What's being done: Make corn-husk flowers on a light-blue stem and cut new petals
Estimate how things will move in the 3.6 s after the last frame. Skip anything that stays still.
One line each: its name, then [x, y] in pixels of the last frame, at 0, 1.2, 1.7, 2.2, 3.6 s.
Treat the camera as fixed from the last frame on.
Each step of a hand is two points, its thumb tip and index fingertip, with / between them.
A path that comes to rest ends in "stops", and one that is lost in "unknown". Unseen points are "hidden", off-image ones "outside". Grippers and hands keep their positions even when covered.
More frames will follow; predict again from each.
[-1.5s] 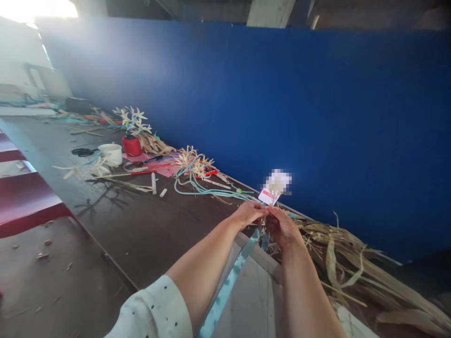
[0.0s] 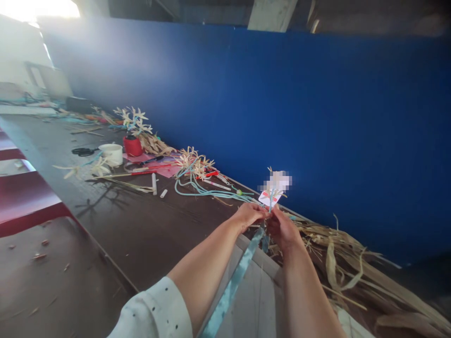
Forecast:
light-blue wrapping tape strip: [238, 275] [238, 282] [236, 282] [236, 281] [237, 265]
right hand: [273, 206]/[267, 207] [274, 208]/[271, 211] [274, 205]/[269, 209] [272, 210]/[268, 210] [273, 205]/[275, 211]

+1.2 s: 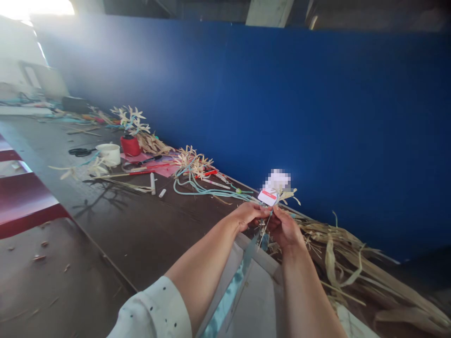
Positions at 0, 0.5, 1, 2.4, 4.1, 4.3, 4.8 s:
corn-husk flower sprig on light-blue stem: [276, 203] [273, 200] [277, 198] [276, 199] [278, 188] stops
light-blue wrapping tape strip: [237, 281] [236, 281] [235, 280] [237, 264] [222, 291] [231, 262] [235, 257]
left hand: [275, 213]/[267, 214] [274, 212]/[268, 213] [274, 213]/[266, 213] [272, 210]/[267, 210] [263, 203]/[263, 205] stops
right hand: [274, 206]/[271, 209] [274, 204]/[268, 207] [271, 208]/[267, 209] [272, 203]/[275, 210] [269, 200]/[269, 199] [265, 203]/[264, 198] [263, 208]/[262, 203]

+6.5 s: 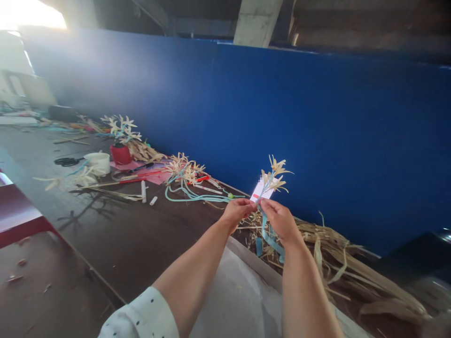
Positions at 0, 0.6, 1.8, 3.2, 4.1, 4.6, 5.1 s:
corn-husk flower sprig on light-blue stem: [268, 185] [273, 191] [268, 195] [268, 196] [265, 195] [263, 191] [263, 191]
right hand: [260, 201]/[256, 199] [260, 203]/[260, 206] [260, 208]/[260, 211] [259, 210]/[259, 211] [257, 210]/[258, 213] [259, 210]/[260, 211] [265, 210]/[264, 204]

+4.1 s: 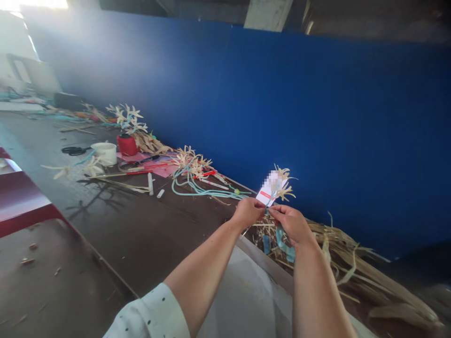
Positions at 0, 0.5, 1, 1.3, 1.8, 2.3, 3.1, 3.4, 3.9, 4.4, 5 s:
corn-husk flower sprig on light-blue stem: [276, 192] [274, 188] [273, 188] [271, 186] [268, 184] [273, 185] [280, 187] [280, 191] [280, 192] [277, 191] [270, 178]
light-blue wrapping tape strip: [282, 241] [283, 241] [285, 242] [281, 240] [275, 237] [268, 237] [273, 243] [281, 244] [281, 242] [278, 239] [262, 233]
black-handled scissors: hidden hidden hidden hidden hidden hidden hidden hidden [303, 257] [331, 263] [282, 220]
left hand: [265, 210]/[266, 210] [266, 208]/[267, 207] [265, 206]/[266, 206] [263, 204]/[264, 204] [264, 203]/[264, 203] [265, 202]/[264, 201] [264, 204]/[265, 203] [266, 208]/[266, 207] [268, 208]/[266, 207] [268, 207]/[266, 207] [264, 199]/[262, 199]
right hand: [267, 208]/[267, 211] [270, 208]/[270, 209] [275, 209]/[273, 202] [268, 214]/[268, 205] [267, 207]/[266, 208] [261, 205]/[264, 202] [282, 206]/[285, 198] [311, 222]/[311, 222] [304, 266]/[303, 258] [335, 273]/[324, 258] [282, 225]/[279, 216]

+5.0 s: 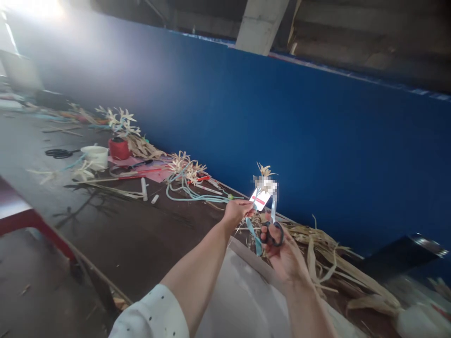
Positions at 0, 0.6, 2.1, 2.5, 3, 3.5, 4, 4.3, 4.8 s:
corn-husk flower sprig on light-blue stem: [261, 184] [256, 185] [264, 186] [264, 186] [264, 184] [267, 186] [267, 183] [267, 182] [273, 185]
light-blue wrapping tape strip: [255, 236] [272, 230] stops
black-handled scissors: [273, 223] [264, 239] [262, 234] [262, 234] [262, 233] [263, 233] [265, 232] [264, 231] [269, 232]
left hand: [257, 203]/[254, 204] [252, 201]/[251, 200] [261, 204]/[259, 203] [261, 204]/[259, 203] [262, 203]/[260, 202] [262, 203]/[261, 203] [262, 201]/[262, 202] [262, 200]/[262, 200] [266, 202]/[264, 200]
right hand: [273, 228]/[270, 219] [264, 237]/[256, 236] [259, 235]/[255, 231] [258, 233]/[254, 228] [257, 233]/[255, 228] [261, 234]/[257, 230] [265, 233]/[260, 228] [265, 233]/[260, 228] [269, 231]/[263, 228]

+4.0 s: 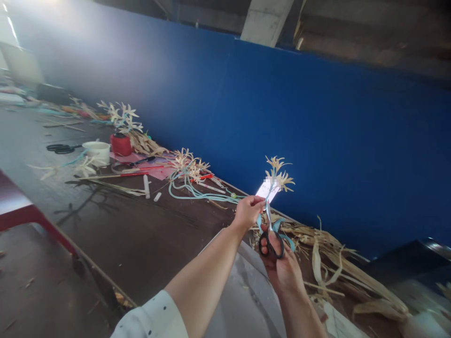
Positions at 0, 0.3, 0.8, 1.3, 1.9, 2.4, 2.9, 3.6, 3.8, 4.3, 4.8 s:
corn-husk flower sprig on light-blue stem: [273, 182] [273, 182] [280, 185] [283, 185] [288, 192] [295, 198] [299, 198] [304, 204] [304, 204] [307, 210] [285, 194]
light-blue wrapping tape strip: [279, 229] [280, 229] [279, 230] [265, 234] [267, 232] [269, 236] [272, 237] [272, 240] [273, 239] [277, 244] [277, 244]
black-handled scissors: [271, 233] [270, 233] [275, 233] [279, 235] [282, 238] [288, 240] [290, 242] [296, 247] [297, 247] [304, 246] hidden
left hand: [268, 201]/[267, 202] [267, 200]/[267, 200] [272, 203]/[270, 200] [273, 202]/[270, 201] [277, 207]/[271, 205] [281, 212]/[275, 211] [285, 213]/[277, 212] [289, 218]/[280, 216] [289, 217]/[280, 215] [289, 223]/[281, 219] [276, 210]/[269, 209]
right hand: [272, 234]/[265, 229] [271, 235]/[265, 229] [275, 233]/[269, 229] [280, 232]/[272, 231] [288, 233]/[275, 231] [295, 233]/[279, 232] [293, 234]/[284, 239] [306, 234]/[287, 241] [304, 234]/[287, 241] [310, 233]/[291, 239] unknown

